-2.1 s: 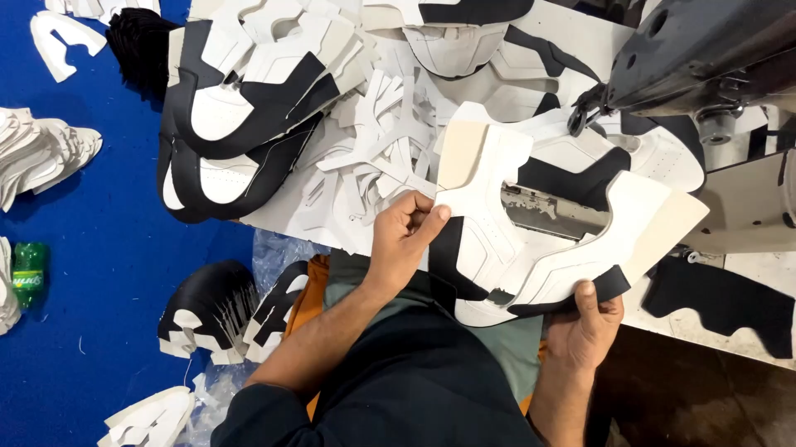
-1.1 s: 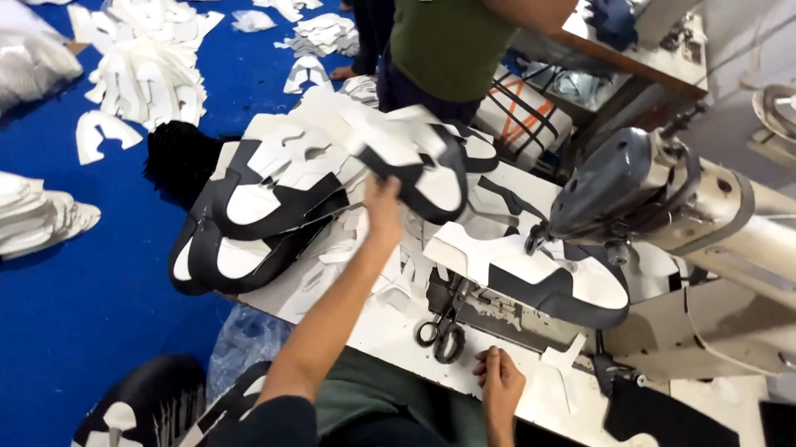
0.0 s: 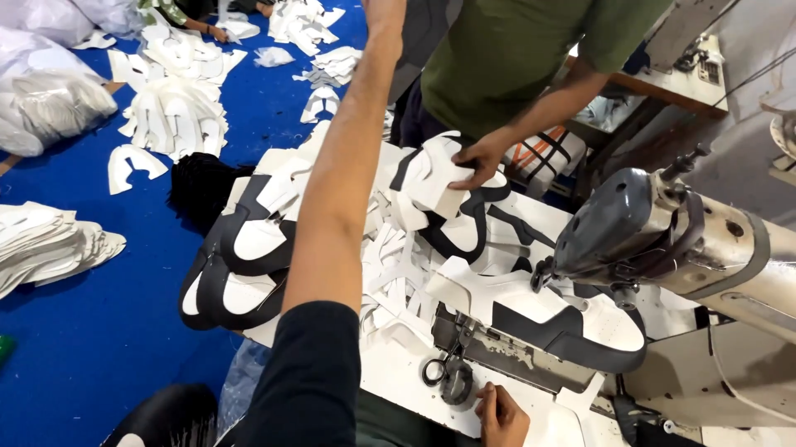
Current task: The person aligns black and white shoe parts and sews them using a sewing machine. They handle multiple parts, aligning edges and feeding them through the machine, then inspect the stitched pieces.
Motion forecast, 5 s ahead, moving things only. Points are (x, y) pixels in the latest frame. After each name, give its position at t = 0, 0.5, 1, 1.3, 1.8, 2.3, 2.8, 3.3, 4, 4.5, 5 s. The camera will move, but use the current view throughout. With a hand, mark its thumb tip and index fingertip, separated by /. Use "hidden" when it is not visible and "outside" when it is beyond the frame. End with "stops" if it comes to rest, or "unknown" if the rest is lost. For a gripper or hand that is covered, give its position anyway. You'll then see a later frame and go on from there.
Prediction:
dark grey shoe upper: hidden (252, 77) (415, 334) (471, 376) (474, 379) (472, 377) (472, 376) (468, 375) stops
right hand: (491, 384)/(480, 395) (488, 385)/(479, 391) (512, 408)/(491, 369) (499, 396)/(513, 342) (506, 383)/(522, 345) (505, 379)/(522, 346) (505, 382)/(523, 349) (500, 377)/(516, 351) (497, 377)/(512, 353) stops

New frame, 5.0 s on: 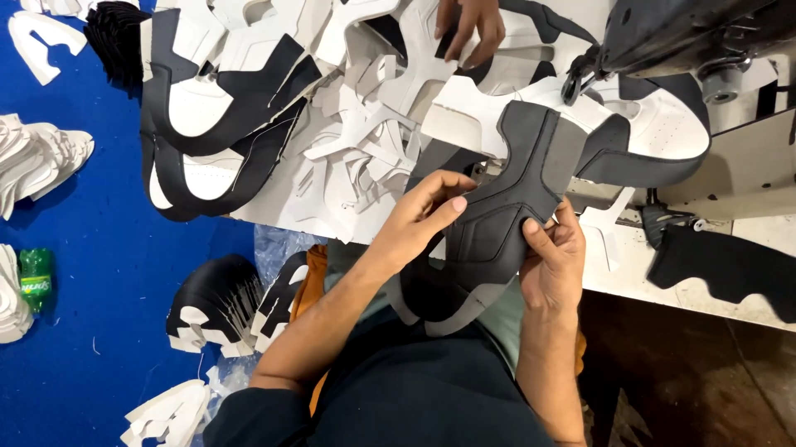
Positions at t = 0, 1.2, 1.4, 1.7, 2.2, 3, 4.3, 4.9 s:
dark grey shoe upper: (483, 223) (484, 229) (487, 229) (485, 225) (484, 223) (486, 224) (477, 192) (478, 211)
left hand: (463, 201)/(474, 187) (466, 219)/(477, 207) (466, 221)/(476, 209) (468, 223)/(471, 221) (468, 223)/(467, 223) (473, 224)/(472, 219) (470, 215)/(466, 207) (479, 209)/(452, 221)
right hand: (525, 220)/(540, 190) (536, 221)/(544, 191) (538, 221)/(545, 192) (539, 219)/(545, 191) (537, 217)/(542, 191) (540, 214)/(545, 188) (515, 200)/(528, 172) (506, 214)/(516, 181)

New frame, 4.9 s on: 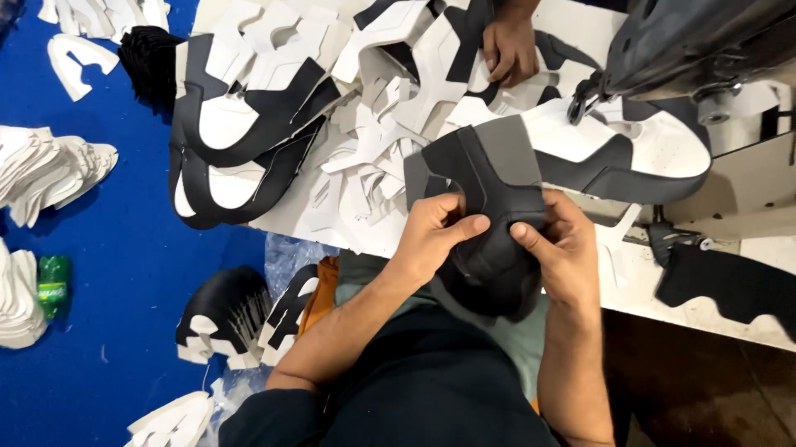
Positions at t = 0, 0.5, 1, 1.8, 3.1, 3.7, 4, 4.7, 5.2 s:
dark grey shoe upper: (485, 223) (483, 234) (481, 238) (476, 237) (487, 232) (490, 231) (495, 234) (489, 240) (483, 234)
left hand: (486, 222)/(460, 233) (477, 215)/(468, 228) (480, 219)/(480, 210) (476, 226)/(460, 209) (479, 211)/(455, 231) (452, 186)/(441, 210) (453, 190)/(436, 214) (477, 205)/(476, 189) (464, 209)/(457, 227)
right hand: (511, 227)/(521, 196) (521, 227)/(529, 201) (512, 224)/(521, 197) (510, 225)/(519, 198) (526, 231)/(529, 201) (543, 258)/(551, 218) (554, 250)/(558, 214) (552, 259)/(555, 226) (549, 248)/(556, 227)

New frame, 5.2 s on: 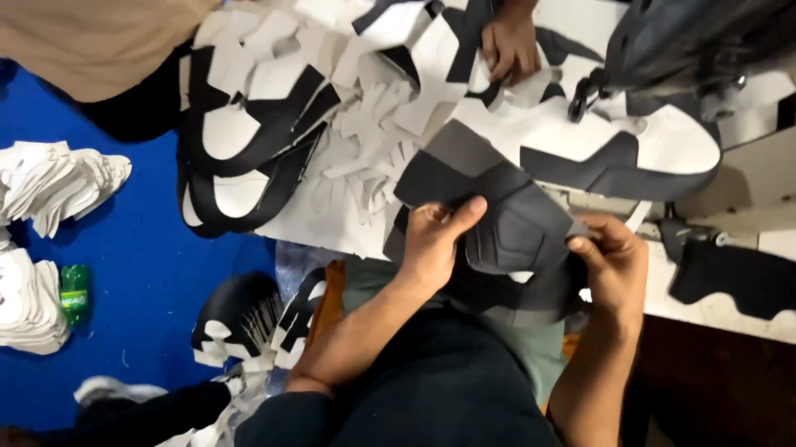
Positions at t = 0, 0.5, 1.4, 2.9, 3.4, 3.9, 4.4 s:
dark grey shoe upper: (498, 230) (498, 232) (455, 237) (454, 231) (461, 237) stops
left hand: (477, 206)/(470, 225) (469, 200)/(462, 219) (457, 202)/(448, 234) (462, 223)/(463, 226) (466, 224)/(469, 224) (470, 234)/(460, 226) (473, 232)/(453, 230)
right hand: (567, 242)/(573, 220) (568, 243)/(574, 224) (486, 234)/(490, 195) (503, 221)/(505, 206) (506, 212)/(510, 207) (508, 194)/(509, 191) (505, 194)/(506, 192)

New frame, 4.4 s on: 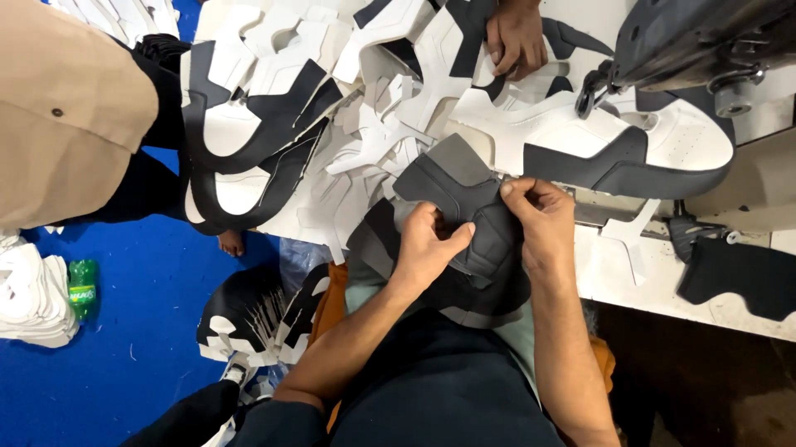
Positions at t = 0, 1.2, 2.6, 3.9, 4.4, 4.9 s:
dark grey shoe upper: (458, 233) (453, 241) (450, 227) (445, 227) (433, 216) (435, 200)
left hand: (472, 226)/(452, 224) (454, 211)/(447, 192) (446, 212)/(450, 208) (463, 221)/(455, 224) (423, 202)/(420, 196) (351, 205)/(333, 184)
right hand: (505, 188)/(506, 186) (519, 212)/(528, 202) (493, 196)/(492, 191) (502, 203)/(501, 204) (492, 210)/(486, 192) (478, 230)/(482, 198)

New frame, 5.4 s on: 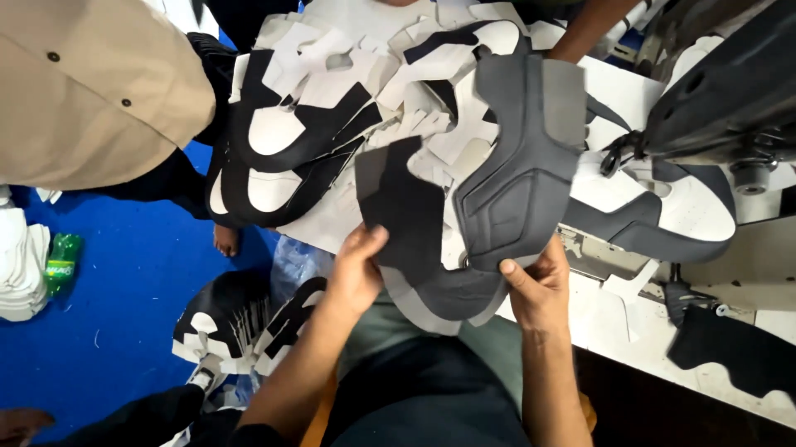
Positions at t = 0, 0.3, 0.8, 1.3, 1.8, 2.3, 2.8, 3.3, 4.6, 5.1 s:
dark grey shoe upper: (466, 211) (463, 196) (473, 189) (481, 186) (483, 182) (482, 188) (480, 195) (482, 202) (455, 202) (412, 186)
left hand: (379, 230)/(389, 211) (408, 226)/(408, 203) (415, 224)/(414, 198) (419, 225)/(420, 199) (421, 224)/(421, 199) (420, 224)/(426, 201) (361, 217)/(410, 187) (435, 251)/(436, 203) (419, 232)/(420, 192) (393, 210)/(393, 175)
right hand: (503, 263)/(524, 216) (508, 254)/(536, 213) (513, 250)/(546, 209) (513, 250)/(547, 207) (512, 250)/(543, 209) (511, 249)/(540, 208) (515, 248)/(542, 205) (523, 254)/(553, 210) (552, 271)/(561, 241) unknown

